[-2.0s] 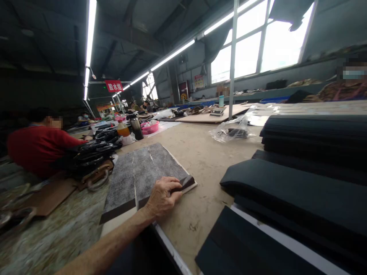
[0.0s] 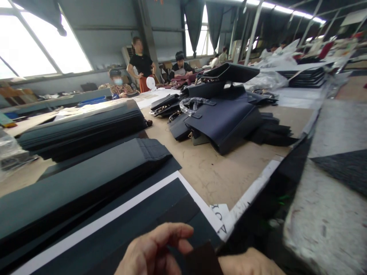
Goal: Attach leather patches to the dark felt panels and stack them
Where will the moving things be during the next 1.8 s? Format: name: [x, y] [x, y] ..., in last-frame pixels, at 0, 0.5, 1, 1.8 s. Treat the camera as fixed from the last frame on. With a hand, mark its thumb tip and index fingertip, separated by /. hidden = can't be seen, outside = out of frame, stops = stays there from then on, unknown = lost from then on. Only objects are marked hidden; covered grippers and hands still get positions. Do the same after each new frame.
brown leather patch: hidden [191, 232] [190, 217] [190, 212]

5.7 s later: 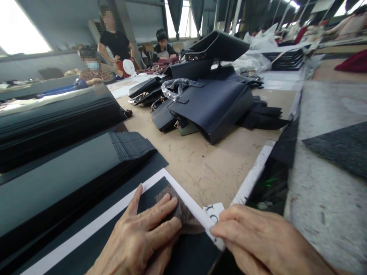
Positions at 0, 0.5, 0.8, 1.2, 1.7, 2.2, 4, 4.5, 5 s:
brown leather patch: [185, 218] [184, 223] [186, 225] [181, 222] [175, 222] [175, 222] hidden [181, 224] [155, 209]
dark felt panel: [100, 248] [93, 246] [91, 250] [79, 261] [75, 260] outside outside outside outside
left hand: [165, 232]/[185, 222] [177, 256]/[184, 213] [173, 267]/[189, 220] [168, 256]/[192, 231] [176, 258]/[176, 189] [83, 270]/[92, 211] unknown
right hand: [237, 230]/[210, 231] [212, 244]/[202, 221] unknown

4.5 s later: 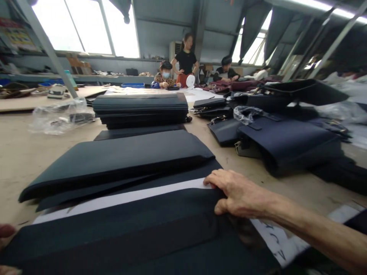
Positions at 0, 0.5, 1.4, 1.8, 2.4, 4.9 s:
brown leather patch: [242, 227] [227, 202] [228, 200] [228, 200] [228, 205] hidden
dark felt panel: [132, 241] [130, 235] [144, 229] [137, 232] [147, 252] [125, 233]
right hand: [220, 207]/[207, 187] [231, 214]/[222, 219] [233, 217]/[229, 227] [231, 217]/[226, 224] [233, 219]/[224, 219] unknown

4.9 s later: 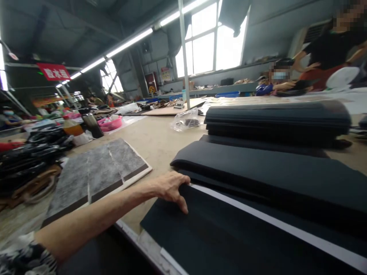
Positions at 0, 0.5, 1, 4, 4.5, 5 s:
brown leather patch: hidden hidden hidden outside [331, 158] [322, 159]
dark felt panel: [235, 241] [212, 230] [200, 219] [251, 154] [251, 152] [245, 152]
left hand: [186, 213]/[189, 188] [171, 191]/[176, 192] [157, 208]/[172, 193] [190, 135]/[190, 138] [206, 135]/[205, 137] [202, 139]/[199, 141]

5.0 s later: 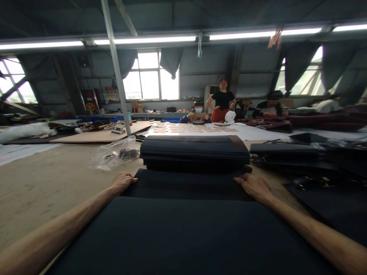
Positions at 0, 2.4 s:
dark felt panel: [186, 186] [188, 206]
left hand: [138, 178]/[134, 180] outside

